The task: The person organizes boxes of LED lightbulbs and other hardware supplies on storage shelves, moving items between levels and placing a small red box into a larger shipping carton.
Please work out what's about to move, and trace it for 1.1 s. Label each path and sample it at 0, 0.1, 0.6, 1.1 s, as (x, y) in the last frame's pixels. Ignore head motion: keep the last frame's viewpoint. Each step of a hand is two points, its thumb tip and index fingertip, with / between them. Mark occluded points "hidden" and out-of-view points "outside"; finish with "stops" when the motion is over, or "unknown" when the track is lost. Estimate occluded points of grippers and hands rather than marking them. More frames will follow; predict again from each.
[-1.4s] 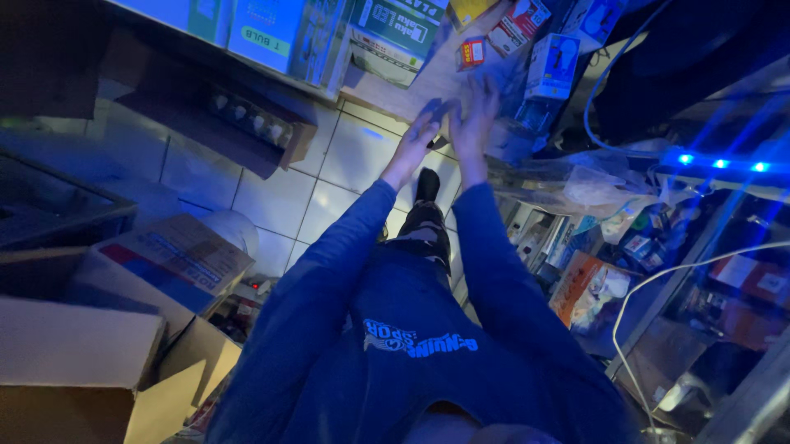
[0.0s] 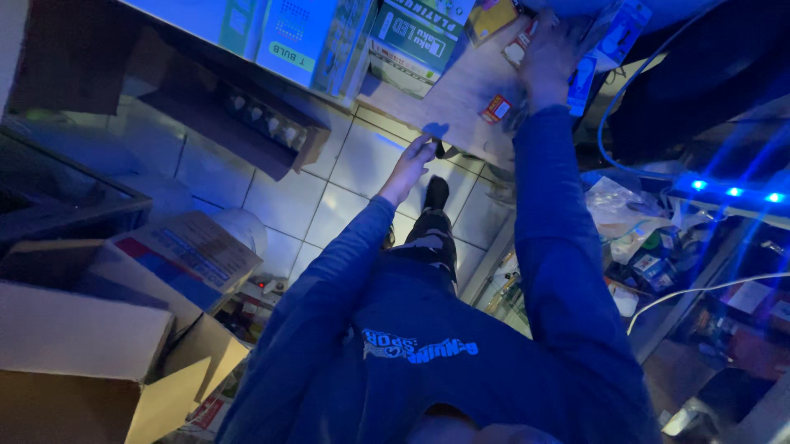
red and white bulb box: (522, 43) (529, 33) (513, 47) (507, 66)
right hand: (535, 47)/(549, 13) (530, 38)/(552, 5) (496, 47)/(546, 16) (497, 56)/(535, 28)

